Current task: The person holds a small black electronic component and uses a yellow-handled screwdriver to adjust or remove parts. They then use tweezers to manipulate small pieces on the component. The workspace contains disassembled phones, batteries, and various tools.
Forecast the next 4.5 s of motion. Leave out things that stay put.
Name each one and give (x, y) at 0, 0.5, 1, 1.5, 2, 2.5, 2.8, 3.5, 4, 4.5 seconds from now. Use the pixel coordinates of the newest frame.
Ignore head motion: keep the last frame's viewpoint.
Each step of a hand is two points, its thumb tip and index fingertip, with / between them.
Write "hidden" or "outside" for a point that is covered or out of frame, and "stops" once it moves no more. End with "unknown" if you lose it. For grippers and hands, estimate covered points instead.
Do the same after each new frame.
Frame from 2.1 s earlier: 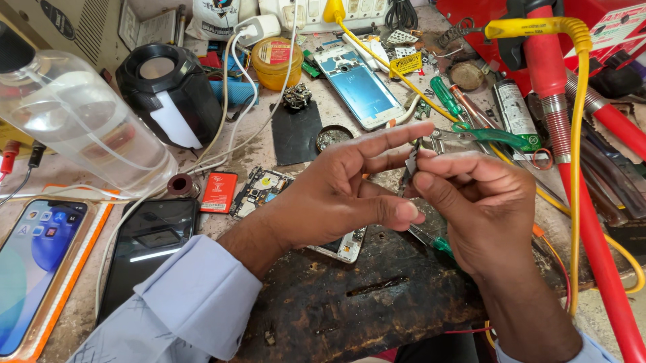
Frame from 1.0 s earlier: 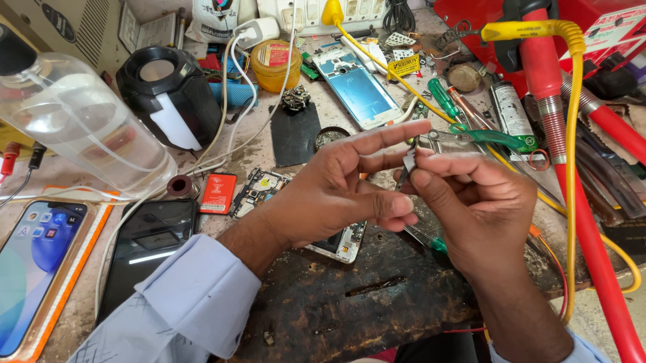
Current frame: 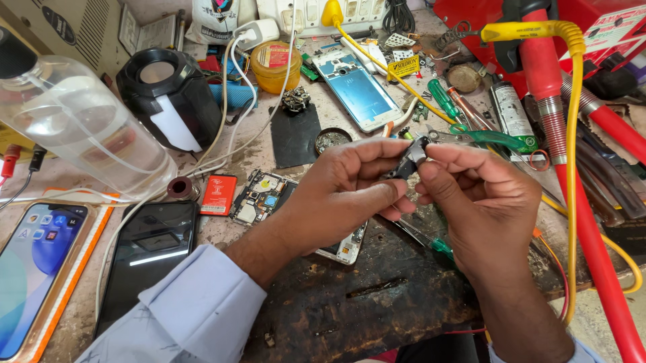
left hand: (400, 186)/(413, 151) (400, 174)/(385, 141) (393, 173)/(400, 130) (396, 171)/(407, 134) (398, 168)/(407, 133) (400, 173)/(409, 133) (400, 170)/(404, 134) (398, 169)/(405, 138) (415, 205)/(412, 116) (410, 212)/(417, 115)

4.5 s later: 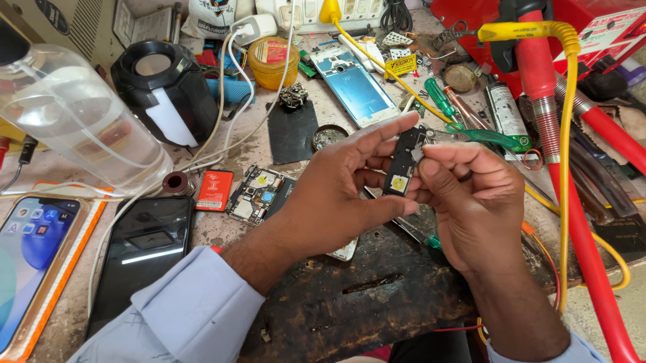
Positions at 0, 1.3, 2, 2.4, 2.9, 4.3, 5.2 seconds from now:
small black phone speaker module: (404, 162) (400, 177) (400, 175) stops
left hand: (411, 212)/(418, 115) (400, 222)/(421, 136) (397, 220)/(417, 139) (404, 217)/(424, 130) (405, 214)/(420, 129) (408, 218)/(423, 131) (399, 213)/(419, 130)
right hand: (430, 167)/(430, 154) (431, 179)/(420, 162) (434, 181)/(422, 161) (430, 179)/(420, 158) (431, 173)/(425, 155) (418, 177)/(412, 158) (429, 171)/(423, 153)

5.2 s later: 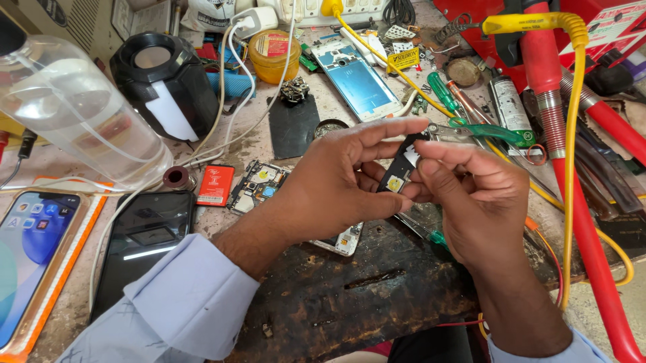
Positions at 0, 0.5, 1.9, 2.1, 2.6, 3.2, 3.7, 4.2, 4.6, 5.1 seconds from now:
small black phone speaker module: (402, 165) (402, 167) (417, 158) stops
left hand: (400, 208)/(420, 124) (401, 213)/(421, 126) (426, 214)/(434, 118) (427, 214)/(432, 120) (431, 212)/(433, 119) (432, 210)/(433, 113) (434, 212)/(434, 114) (435, 211)/(430, 115) (426, 213)/(425, 124) (435, 210)/(426, 118)
right hand: (430, 165)/(423, 147) (425, 170)/(419, 152) (442, 165)/(439, 148) (448, 158)/(448, 143) (442, 164)/(441, 149) (443, 159)/(446, 151) (450, 155)/(452, 148) (449, 154)/(452, 142) stops

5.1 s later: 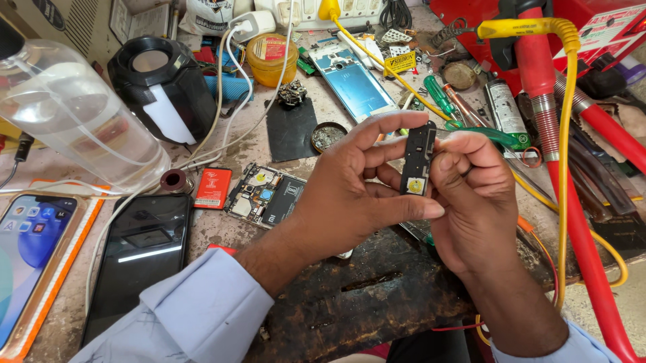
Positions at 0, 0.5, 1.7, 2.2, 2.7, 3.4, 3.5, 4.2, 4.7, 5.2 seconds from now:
left hand: (434, 214)/(425, 123) (435, 207)/(413, 120) (428, 228)/(434, 131) (432, 223)/(436, 124) (430, 227)/(425, 131) (434, 222)/(429, 129) (436, 221)/(429, 127) stops
right hand: (445, 158)/(447, 147) (434, 156)/(438, 146) (443, 176)/(449, 164) (449, 165)/(452, 149) (449, 162)/(445, 150) (447, 159)/(445, 149) (446, 161)/(444, 151) (447, 159)/(447, 148) (447, 157)/(445, 149) (440, 167)/(438, 155)

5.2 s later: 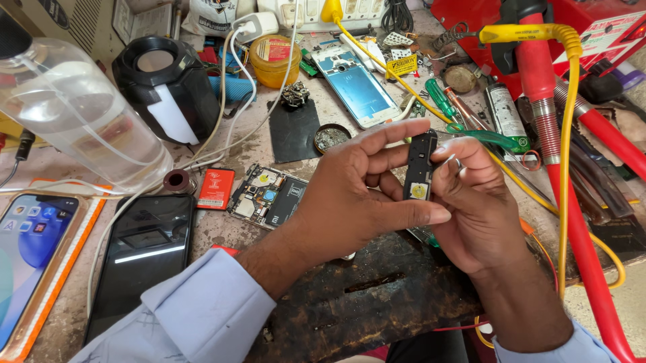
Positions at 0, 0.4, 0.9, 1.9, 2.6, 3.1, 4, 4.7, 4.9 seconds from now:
left hand: (439, 219)/(429, 128) (439, 217)/(430, 126) (438, 218)/(430, 124) (437, 214)/(428, 122) (435, 215)/(428, 128) (428, 219)/(430, 133) (416, 187)/(431, 122) (408, 169)/(420, 154) (413, 171)/(418, 153)
right hand: (442, 169)/(441, 157) (451, 160)/(452, 149) (439, 166)/(443, 154) (440, 162)/(444, 159) (442, 162)/(441, 154) (438, 174)/(443, 162) (433, 168)/(432, 159) (438, 160)/(437, 150) (443, 163)/(442, 154)

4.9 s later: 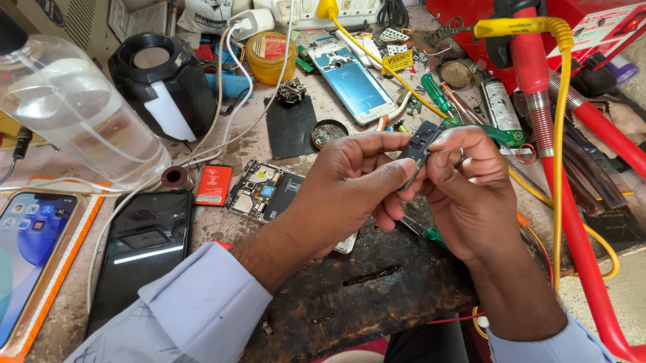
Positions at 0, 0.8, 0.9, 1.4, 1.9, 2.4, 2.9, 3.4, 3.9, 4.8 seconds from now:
small black phone speaker module: (419, 153) (421, 159) (422, 161) (419, 167) (419, 158) (426, 157) (423, 162) (416, 166) (412, 151) (404, 145)
left hand: (408, 166)/(414, 148) (409, 163)/(419, 151) (410, 165)/(420, 149) (408, 170)/(423, 157) (406, 166)/(417, 150) (417, 171)/(425, 157) (418, 173)/(419, 157) (410, 175)/(412, 159) (404, 159)/(407, 145) (398, 162)/(402, 151)
right hand: (439, 158)/(438, 149) (440, 168)/(447, 159) (442, 174)/(447, 161) (443, 180)/(443, 172) (444, 176)/(438, 165) (449, 160)/(454, 150) (447, 170)/(452, 156) (438, 174)/(440, 167) (456, 149)/(458, 132) (421, 158)/(421, 154)

